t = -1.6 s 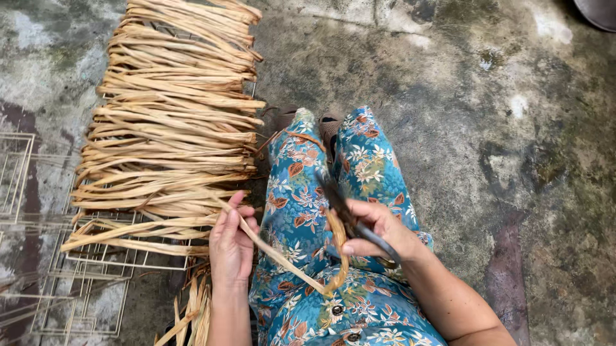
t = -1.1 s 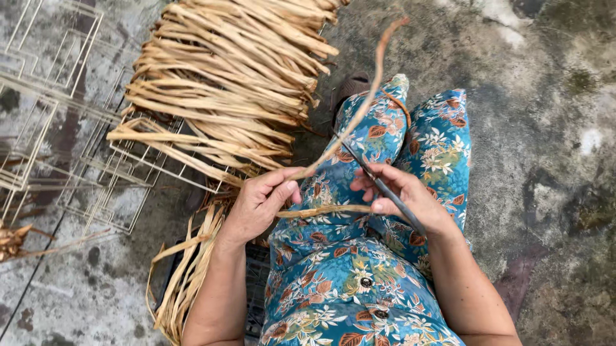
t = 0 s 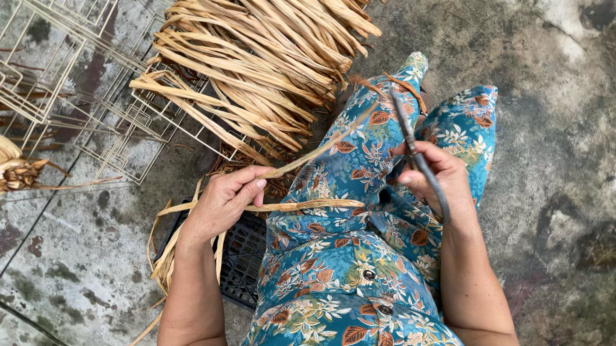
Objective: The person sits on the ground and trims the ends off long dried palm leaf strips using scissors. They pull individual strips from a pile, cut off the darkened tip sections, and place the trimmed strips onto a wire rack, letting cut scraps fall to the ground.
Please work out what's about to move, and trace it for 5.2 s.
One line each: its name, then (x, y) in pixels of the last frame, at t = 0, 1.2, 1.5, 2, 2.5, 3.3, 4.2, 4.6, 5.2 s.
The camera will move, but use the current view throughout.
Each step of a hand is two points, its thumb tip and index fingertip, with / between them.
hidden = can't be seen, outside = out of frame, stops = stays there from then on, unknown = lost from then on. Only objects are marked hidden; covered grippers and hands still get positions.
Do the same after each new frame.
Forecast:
large dark metal scissors: (412, 149) (292, 171) (351, 99) outside (433, 3) outside (453, 46) (460, 53) (430, 61)
long dried leaf strip: (241, 187) (158, 315) (150, 313) hidden hidden hidden hidden hidden hidden
long dried leaf strip: hidden hidden hidden hidden hidden hidden (253, 112) (253, 112) (237, 104)
left hand: (261, 183)/(275, 172) (126, 309)/(136, 311) (219, 232)/(219, 225) (281, 205)/(290, 212) (319, 125)/(324, 139) (373, 152)/(371, 155) (283, 201)/(274, 191) (263, 155)/(255, 146) (284, 119)/(276, 129)
right hand: (399, 177)/(401, 150) (298, 196)/(289, 165) (343, 127)/(342, 94) (479, 22)/(479, 6) (419, 14)/(419, 7) (418, 1)/outside (429, 60)/(430, 36) (439, 71)/(439, 47) (412, 79)/(408, 55)

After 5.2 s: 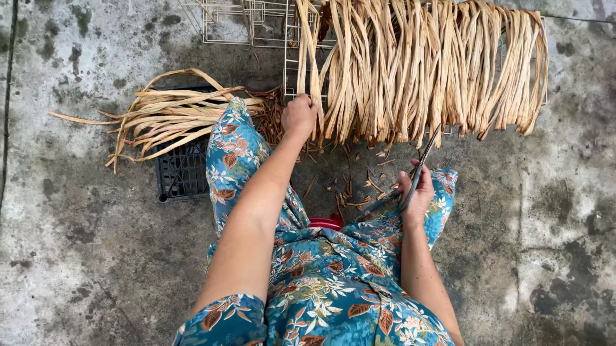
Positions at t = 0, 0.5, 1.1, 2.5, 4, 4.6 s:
large dark metal scissors: (419, 169) (420, 177) (419, 146) (364, 194) hidden (435, 168)
long dried leaf strip: (313, 58) (190, 52) (311, 155) (343, 185) (358, 164) (285, 163)
left hand: (321, 101)/(311, 101) (206, 77)/(200, 67) (325, 168)/(337, 170) (341, 169)/(341, 165) (320, 127)/(337, 126) (158, 101)/(168, 82)
right hand: (401, 166)/(414, 153) (403, 178)/(415, 165) (380, 164)/(400, 130) (341, 225)/(366, 176) (451, 158)/(455, 139) (418, 177)/(426, 165)

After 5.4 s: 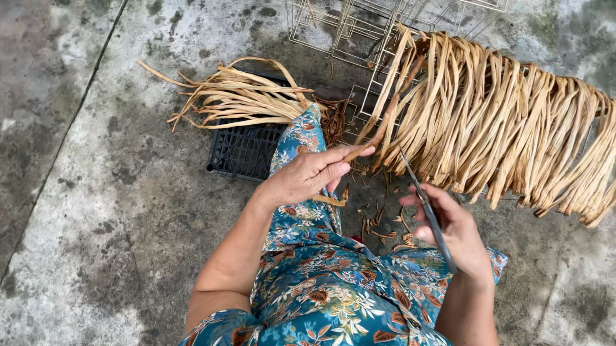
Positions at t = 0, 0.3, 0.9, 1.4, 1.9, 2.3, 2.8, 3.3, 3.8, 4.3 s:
large dark metal scissors: (424, 200) (409, 193) (405, 136) (362, 164) (381, 143) (410, 180) (417, 205) (397, 218) stops
long dried leaf strip: (332, 178) (335, 186) (364, 129) (290, 129) (326, 101) (277, 114) (207, 93) hidden hidden hidden
long dried leaf strip: (387, 85) (387, 85) (387, 85) (387, 85) (387, 85) (387, 85) (387, 85) (387, 85) (369, 78) (241, 14)
left hand: (351, 168)/(371, 147) (356, 179)/(374, 161) (360, 137)/(373, 141) (166, 63)/(195, 54) (346, 138)/(350, 127) (272, 116)/(277, 109) (199, 80)/(196, 80) (360, 131)/(351, 117) (358, 103)/(359, 104) (243, 55)/(206, 31)
right hand: (411, 234)/(416, 188) (401, 228)/(401, 183) (392, 162)/(393, 140) (356, 178)/(354, 156) (371, 162)/(375, 138) (392, 190)/(400, 174) (400, 217)/(407, 203) (385, 226)/(390, 213) stops

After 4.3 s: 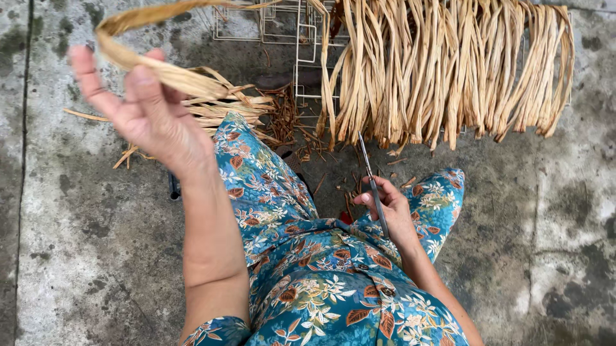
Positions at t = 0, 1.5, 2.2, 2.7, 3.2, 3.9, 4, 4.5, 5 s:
large dark metal scissors: (372, 185) (408, 156) (378, 185) (381, 195) (453, 170) (475, 201) (468, 201) (467, 226) (433, 214)
long dried leaf strip: (116, 34) (366, 156) (364, 173) (360, 189) (378, 188) (402, 227) (389, 235) (357, 204) (320, 186)
left hand: (143, 74)/(94, 61) (363, 160)/(361, 150) (357, 166)/(355, 164) (364, 177)/(361, 174) (379, 202)/(382, 213) (352, 168)/(372, 184) (361, 174)/(371, 193) (333, 167)/(334, 165) (285, 130)/(296, 118)
right hand: (364, 196)/(365, 180) (378, 188)/(400, 139) (354, 221)/(382, 172) (358, 222)/(377, 185) (414, 186)/(428, 164) (467, 232)/(450, 207) (459, 232)/(440, 204) (463, 250)/(444, 217) (428, 229)/(431, 201)

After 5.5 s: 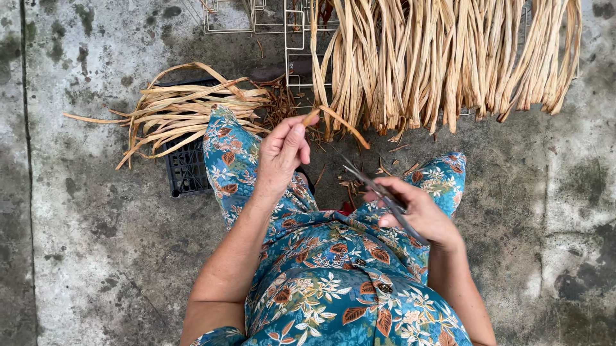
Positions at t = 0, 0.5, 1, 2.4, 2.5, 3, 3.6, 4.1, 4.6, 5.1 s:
large dark metal scissors: (383, 195) (384, 154) (385, 154) (337, 149) (337, 142) (381, 150) (378, 160) (376, 168) (374, 159) (426, 141)
long dried leaf strip: (294, 144) (311, 160) (327, 155) (325, 155) (321, 156) (75, 68) hidden hidden hidden hidden
long dried leaf strip: hidden hidden hidden hidden hidden (314, 68) (314, 68) (315, 61) (228, 51) (323, 146)
left hand: (300, 127)/(315, 119) (320, 147)/(330, 140) (331, 150)/(344, 153) (347, 190)/(349, 185) (328, 168)/(333, 166) (12, 85)/(8, 62) (221, 78)/(220, 70) (331, 100)/(322, 105) (247, 85)/(250, 78) (318, 156)/(332, 163)
right hand: (377, 222)/(371, 184) (375, 178)/(371, 148) (358, 184)/(367, 155) (328, 167)/(328, 144) (330, 161)/(331, 138) (365, 161)/(368, 144) (361, 172)/(364, 156) (362, 181)/(365, 164) (358, 172)/(361, 153) (382, 149)/(407, 126)

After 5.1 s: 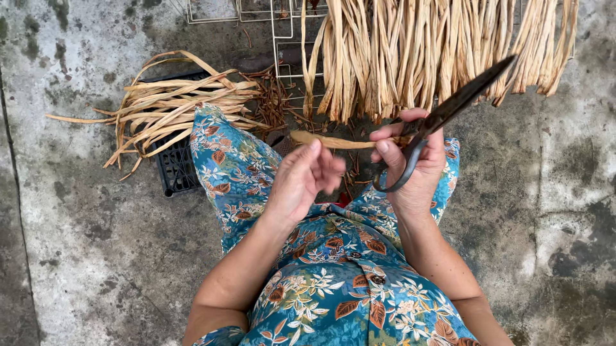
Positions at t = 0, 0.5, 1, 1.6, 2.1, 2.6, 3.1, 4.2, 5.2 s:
large dark metal scissors: (424, 130) (415, 142) (386, 171) (341, 165) (322, 205) (323, 210) (388, 158) (398, 150) (397, 163)
long dried leaf strip: (318, 140) (342, 143) (343, 147) (266, 158) (306, 242) (300, 168) (303, 158) outside hidden
long dried leaf strip: (304, 43) (304, 43) (304, 43) (304, 43) (304, 43) (304, 43) (304, 43) (304, 43) (280, 43)
left hand: (314, 149)/(328, 156) (347, 148)/(346, 131) (347, 152)/(345, 138) (193, 134)/(201, 126) (297, 131)/(309, 131) (319, 115)/(328, 104) (329, 142)/(335, 131) (40, 67)/(39, 55) (290, 83)/(293, 83)
right hand: (379, 140)/(403, 115) (386, 172)/(399, 123) (371, 204)/(375, 165) (332, 180)/(336, 159) (334, 196)/(327, 180) (331, 214)/(319, 189) (370, 181)/(376, 152) (385, 158)/(382, 146) (380, 171)/(380, 160)

